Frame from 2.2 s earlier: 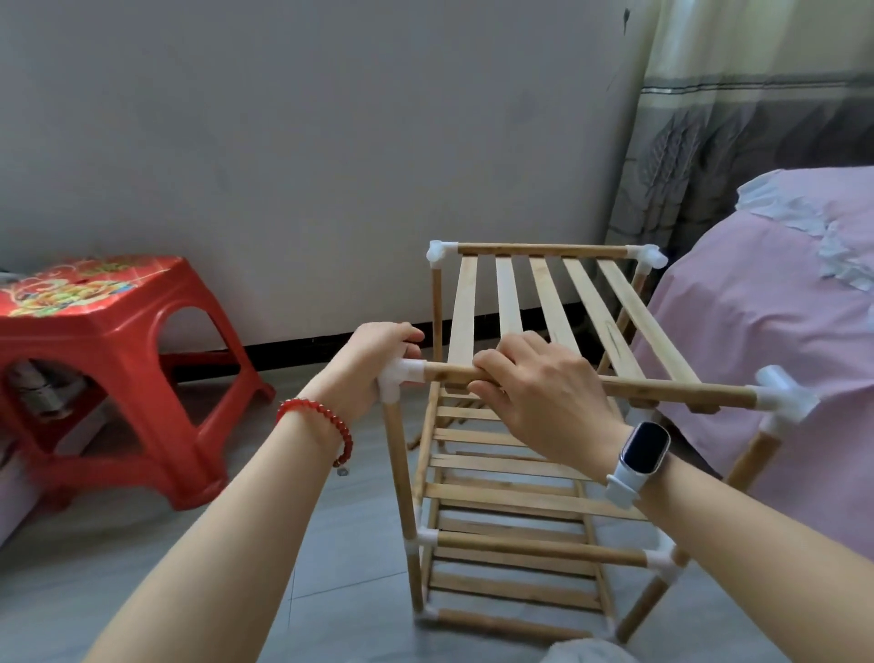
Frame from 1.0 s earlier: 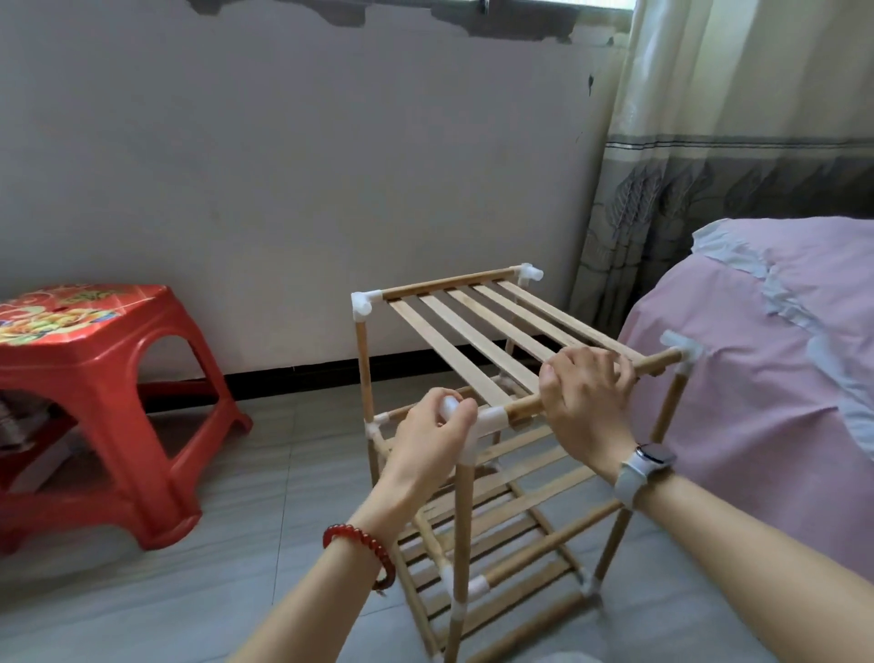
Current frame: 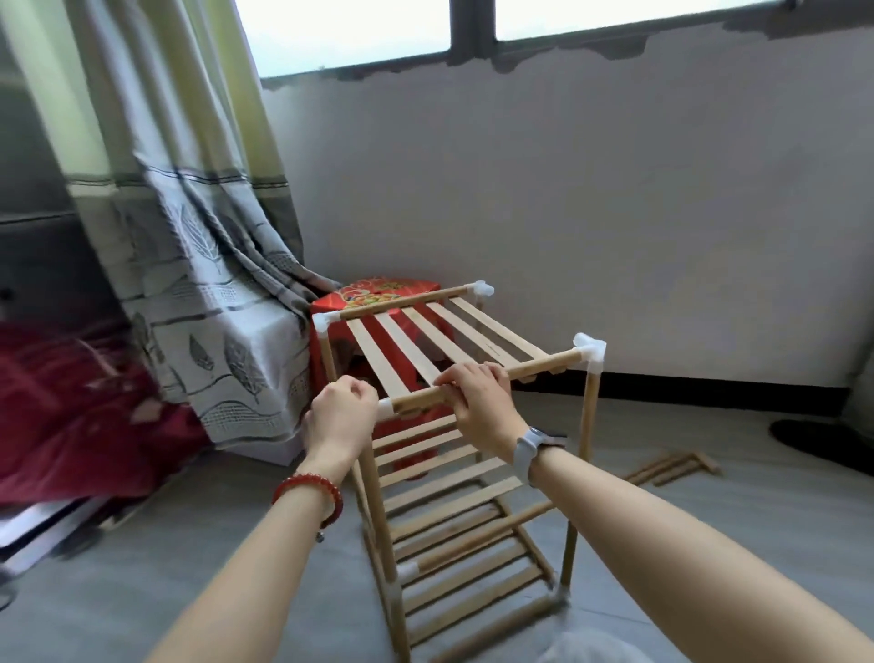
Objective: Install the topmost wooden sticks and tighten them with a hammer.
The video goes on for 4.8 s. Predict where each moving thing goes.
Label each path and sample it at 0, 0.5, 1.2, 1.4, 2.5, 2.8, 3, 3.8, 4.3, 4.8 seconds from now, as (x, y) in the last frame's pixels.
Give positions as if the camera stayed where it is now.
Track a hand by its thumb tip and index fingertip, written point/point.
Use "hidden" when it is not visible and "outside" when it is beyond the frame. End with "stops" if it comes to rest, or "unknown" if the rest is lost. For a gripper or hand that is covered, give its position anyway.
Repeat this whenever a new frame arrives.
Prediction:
wooden slatted shelf rack: (451, 465) (378, 561) (378, 561) (378, 561) (378, 561) (378, 561) (378, 561) (378, 561) (489, 463) (472, 449)
round wooden stick: (661, 470) (661, 470) (661, 470) (657, 460) (673, 546) (681, 593) (685, 601) (714, 478) (571, 379) (552, 375)
round wooden stick: (649, 468) (649, 468) (649, 468) (649, 458) (662, 545) (661, 583) (672, 593) (664, 620) stops
small wooden mallet: (690, 468) (690, 468) (690, 468) (690, 468) (714, 564) (720, 605) stops
left hand: (359, 381)/(369, 397) (643, 393)/(646, 384) (624, 496)/(619, 474) (623, 488)/(617, 468) (643, 596)/(631, 565) (649, 649)/(630, 604) (656, 655)/(646, 621) (654, 491)/(650, 489) (460, 375)/(457, 362) (450, 407)/(446, 389)
right hand: (444, 381)/(431, 381) (692, 400)/(672, 392) (680, 526)/(675, 511) (669, 495)/(663, 475) (691, 626)/(696, 620) (676, 611)/(676, 617) (671, 616)/(682, 628) (696, 478)/(695, 479) (538, 375)/(531, 375) (525, 360)/(514, 366)

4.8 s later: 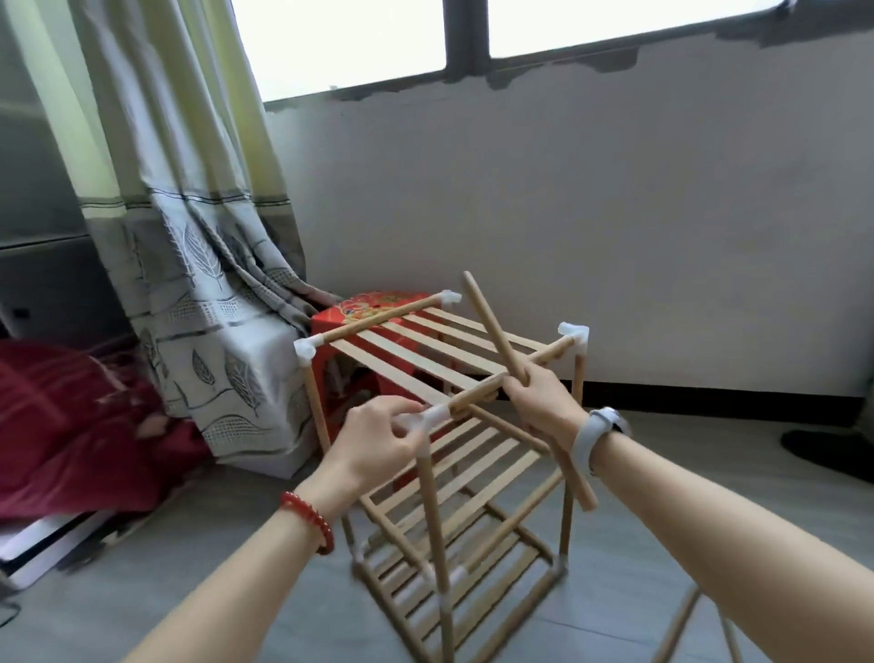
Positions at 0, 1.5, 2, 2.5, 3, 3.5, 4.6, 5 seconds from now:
wooden slatted shelf rack: (451, 465) (492, 482) (484, 495) (481, 497) (477, 489) (471, 482) (499, 475) (492, 467)
round wooden stick: (529, 390) (546, 452) (543, 455) (529, 478) (516, 427) (484, 429) (440, 442) (455, 442)
left hand: (426, 423)/(425, 404) (355, 419)/(387, 425) (340, 441)/(373, 451) (340, 431)/(344, 406) (337, 436)/(341, 408) (324, 432)/(329, 403) (445, 407)/(441, 450) (606, 446)/(566, 468)
right hand: (505, 374)/(495, 380) (492, 451)/(474, 434) (479, 463)/(473, 451) (465, 480)/(456, 474) (443, 448)/(453, 446) (400, 450)/(421, 461) (595, 391)/(585, 379) (588, 388)/(597, 374)

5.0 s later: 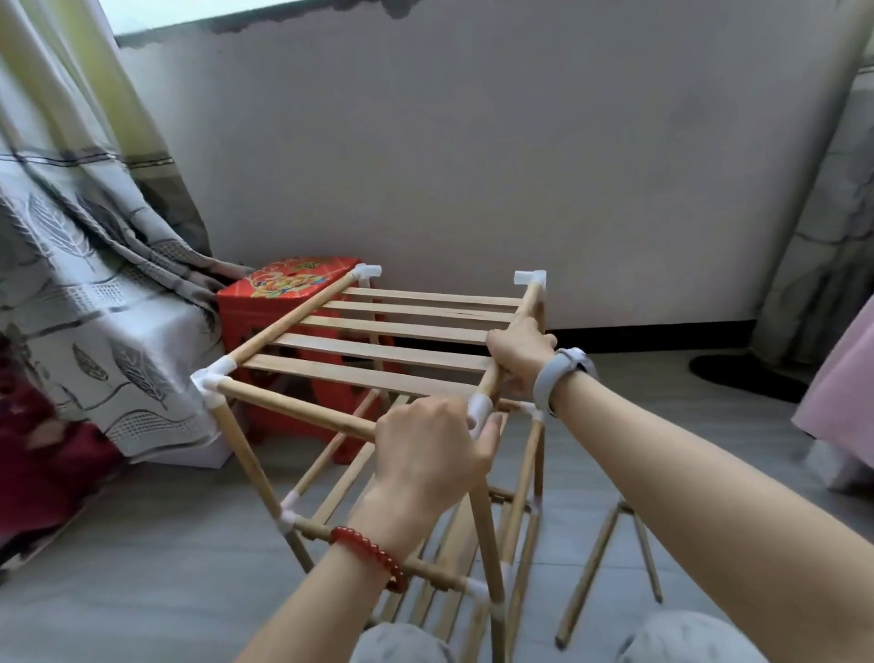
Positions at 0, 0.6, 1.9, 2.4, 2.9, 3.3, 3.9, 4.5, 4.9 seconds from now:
wooden slatted shelf rack: (396, 437) (405, 434) (397, 442) (398, 431) (409, 431) (418, 428) (407, 427) (406, 432) (387, 453)
round wooden stick: (335, 421) (347, 431) (334, 402) (335, 403) (348, 404) (354, 397) (347, 399) (342, 400) (243, 398)
left hand: (502, 402)/(465, 430) (503, 435)/(477, 460) (438, 431)/(447, 410) (503, 441)/(471, 433) (510, 419)/(478, 423) (533, 425)/(453, 407) (499, 413)/(453, 383) (505, 398)/(477, 398) (347, 424)/(313, 453)

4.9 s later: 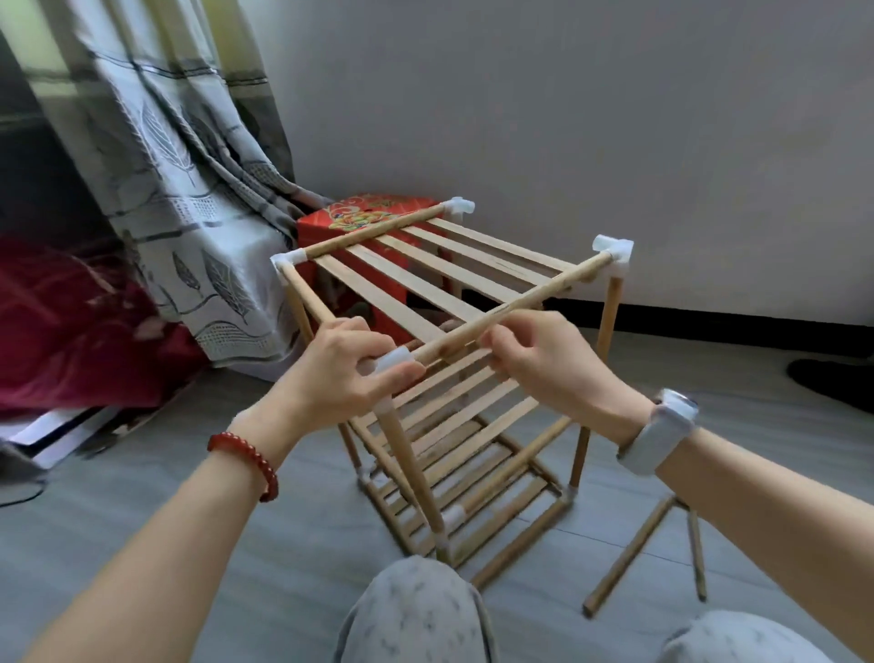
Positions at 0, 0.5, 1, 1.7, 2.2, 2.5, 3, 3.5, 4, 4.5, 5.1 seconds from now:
wooden slatted shelf rack: (457, 396) (459, 391) (462, 387) (482, 380) (481, 383) (482, 384) (487, 384) (480, 373) (475, 380) (479, 378) (463, 374)
round wooden stick: (325, 317) (324, 318) (340, 303) (364, 294) (360, 288) (359, 284) (365, 284) (347, 277) (341, 272) (342, 270) (338, 266)
left hand: (423, 360)/(385, 383) (402, 382)/(388, 353) (416, 376)/(413, 346) (436, 374)/(438, 341) (439, 356)/(426, 334) (434, 355)/(425, 333) (447, 351)/(434, 332) (395, 342)/(390, 282) (368, 313)/(399, 302) (369, 305)/(394, 305) (550, 326)/(558, 281)
right hand: (485, 327)/(470, 347) (418, 335)/(408, 343) (424, 343)/(451, 360) (443, 328)/(469, 345) (430, 345)/(446, 335) (426, 341)/(444, 335) (438, 340)/(439, 336) (493, 324)/(482, 290) (432, 289)/(451, 324) (428, 280)/(445, 317) (651, 352)/(635, 324)

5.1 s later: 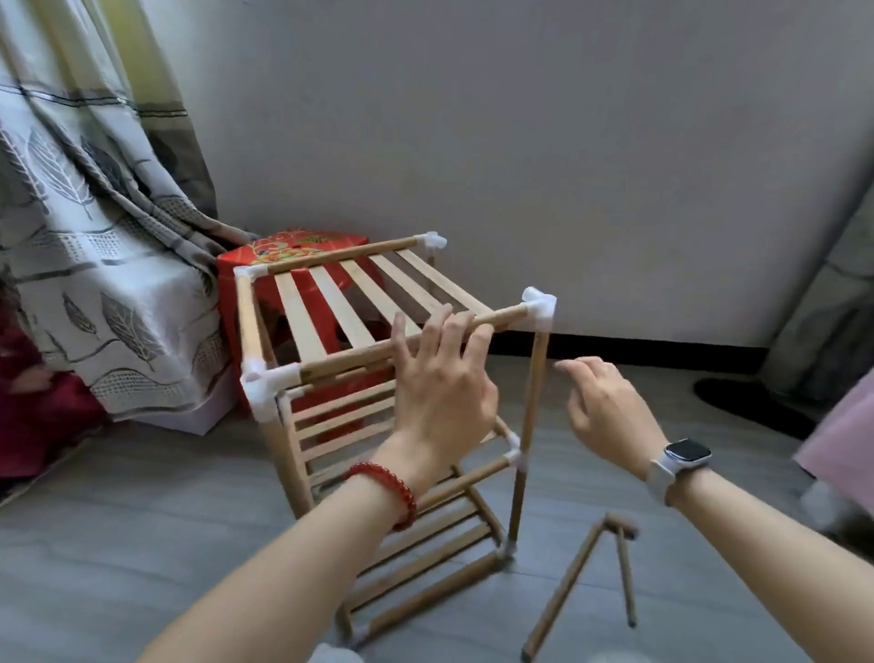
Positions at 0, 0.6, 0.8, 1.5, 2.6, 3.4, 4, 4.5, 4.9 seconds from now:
wooden slatted shelf rack: (396, 424) (389, 441) (389, 441) (389, 441) (340, 444) (340, 485) (335, 482) (327, 476) (321, 468)
round wooden stick: (250, 321) hidden hidden hidden (395, 261) (148, 312) (135, 308) (156, 300) (215, 290)
round wooden stick: (563, 591) (563, 591) (578, 580) (636, 479) (589, 392) (310, 491) (274, 466) (268, 467) (283, 472)
left hand: (475, 378)/(481, 332) (521, 505)/(515, 452) (521, 500)/(516, 452) (541, 482)/(550, 452) (428, 406)/(419, 362) (103, 453)/(136, 418) (38, 415)/(119, 406) (151, 423)/(155, 409) (406, 416)/(375, 443)
right hand: (575, 396)/(560, 368) (589, 569)/(597, 583) (560, 587)/(578, 597) (614, 481)/(618, 488) (553, 374)/(545, 367) (293, 492)/(273, 464) (213, 515)/(234, 487) (247, 446)/(250, 442) (453, 359)/(451, 378)

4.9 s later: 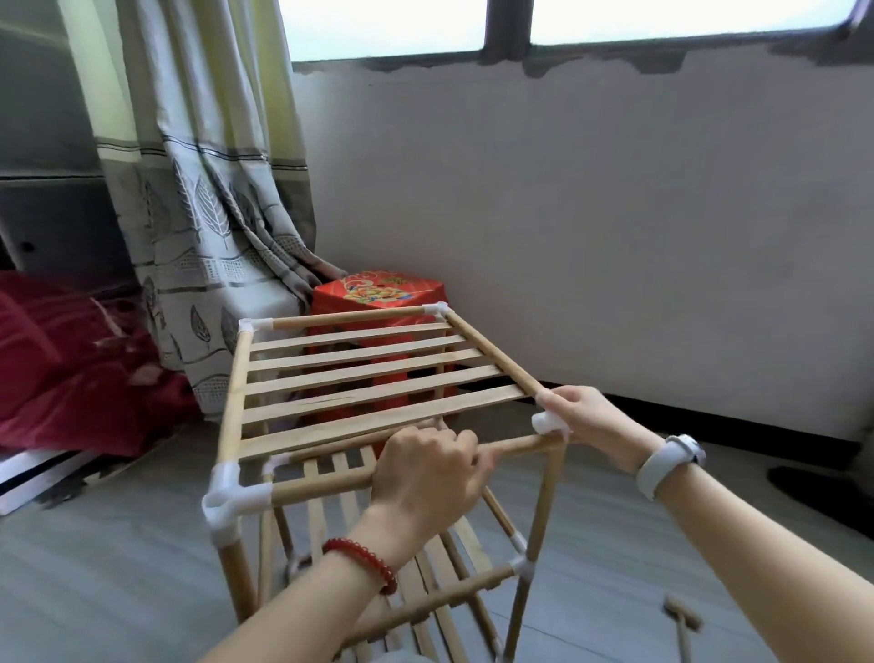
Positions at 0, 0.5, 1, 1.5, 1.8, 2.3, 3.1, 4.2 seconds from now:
wooden slatted shelf rack: (389, 485) (421, 470) (418, 459) (414, 458) (409, 457) (417, 462) stops
round wooden stick: (348, 317) (502, 312) (495, 306) (486, 306) (484, 303) (485, 310) (483, 309) (475, 305)
round wooden stick: (410, 469) (387, 431) (398, 425) (392, 426) (386, 425) (382, 413) (380, 414) (377, 407)
left hand: (497, 441)/(463, 462) (432, 420)/(413, 440) (556, 442)/(521, 452) (571, 469)/(523, 468) (525, 487)/(521, 431) (489, 459)/(497, 442) (487, 472)/(495, 438) (467, 401)/(455, 445)
right hand: (533, 398)/(528, 415) (532, 424)/(517, 465) (536, 393)/(536, 411) (541, 389)/(539, 408) (555, 394)/(562, 425) (528, 450)/(524, 460) (539, 426)/(507, 403) (529, 384)/(502, 388)

